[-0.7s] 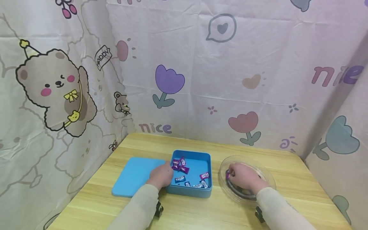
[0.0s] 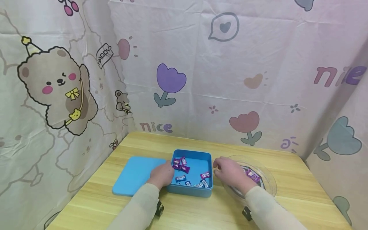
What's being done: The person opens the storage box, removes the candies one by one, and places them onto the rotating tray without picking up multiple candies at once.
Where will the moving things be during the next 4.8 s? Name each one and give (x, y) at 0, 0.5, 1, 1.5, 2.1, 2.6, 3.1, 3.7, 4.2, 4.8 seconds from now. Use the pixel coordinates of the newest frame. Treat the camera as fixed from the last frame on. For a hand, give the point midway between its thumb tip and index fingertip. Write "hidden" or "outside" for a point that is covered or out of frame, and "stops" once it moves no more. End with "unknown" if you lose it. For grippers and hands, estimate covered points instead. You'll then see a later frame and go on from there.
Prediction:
purple wrapped candy: (205, 175) (205, 175) hidden hidden hidden (208, 163) (233, 163) (236, 167) hidden hidden
right hand: (211, 171) (199, 174) (196, 176) (194, 177) (192, 177) (202, 166) (228, 167) (232, 171) (230, 170) (212, 168)

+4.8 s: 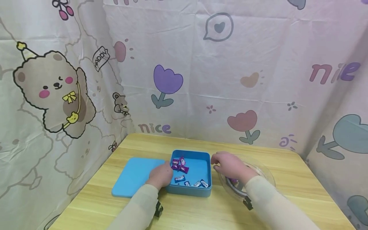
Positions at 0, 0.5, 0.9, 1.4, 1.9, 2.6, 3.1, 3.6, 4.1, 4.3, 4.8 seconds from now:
blue wrapped candy: (197, 185) (197, 185) (197, 185) hidden hidden (195, 181) (202, 166) (219, 162) (236, 170) (241, 174) (243, 179)
right hand: (210, 168) (198, 174) (193, 181) (191, 186) (191, 186) (192, 182) (198, 170) (218, 166) (237, 173) (241, 178) (242, 183)

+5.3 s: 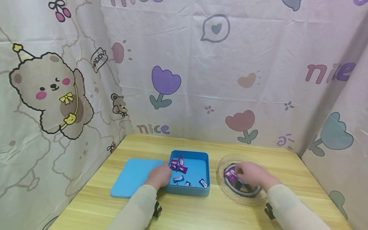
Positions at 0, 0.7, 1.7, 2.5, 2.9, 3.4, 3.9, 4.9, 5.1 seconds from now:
blue wrapped candy: (203, 183) (203, 183) hidden (199, 181) (200, 172) (219, 165) (235, 176) (241, 187) (241, 187)
right hand: (234, 178) (206, 173) (197, 182) (196, 183) (195, 175) (214, 168) (233, 176) (236, 183) (233, 181)

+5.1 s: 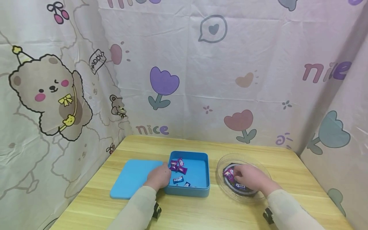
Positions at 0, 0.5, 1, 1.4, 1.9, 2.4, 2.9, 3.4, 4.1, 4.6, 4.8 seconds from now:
blue wrapped candy: (187, 185) (187, 185) (187, 185) (187, 185) (187, 185) (187, 185) (186, 185) (189, 176) (220, 168) (235, 168) (237, 167)
right hand: (232, 180) (216, 175) (200, 173) (190, 174) (183, 187) (183, 187) (184, 187) (189, 178) (222, 173) (235, 173) (238, 173)

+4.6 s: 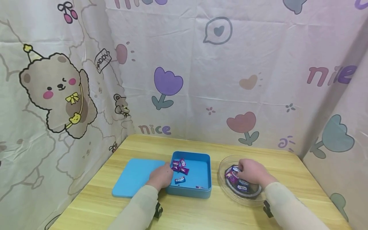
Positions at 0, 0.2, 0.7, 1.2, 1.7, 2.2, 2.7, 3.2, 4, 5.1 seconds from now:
purple wrapped candy: (200, 187) (200, 187) (200, 187) (200, 187) (200, 187) (200, 187) (197, 185) (195, 183) (199, 169) (246, 172)
right hand: (237, 175) (240, 174) (238, 175) (229, 171) (207, 170) (194, 180) (191, 187) (193, 187) (192, 174) (240, 177)

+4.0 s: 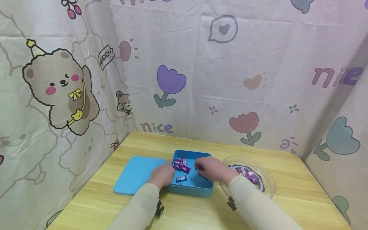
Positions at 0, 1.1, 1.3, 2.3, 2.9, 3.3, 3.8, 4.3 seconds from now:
purple wrapped candy: (201, 169) (248, 173) (252, 179) hidden hidden hidden hidden hidden
right hand: (194, 174) (242, 178) (248, 181) (234, 178) (195, 179) (184, 182) (180, 182) (182, 184)

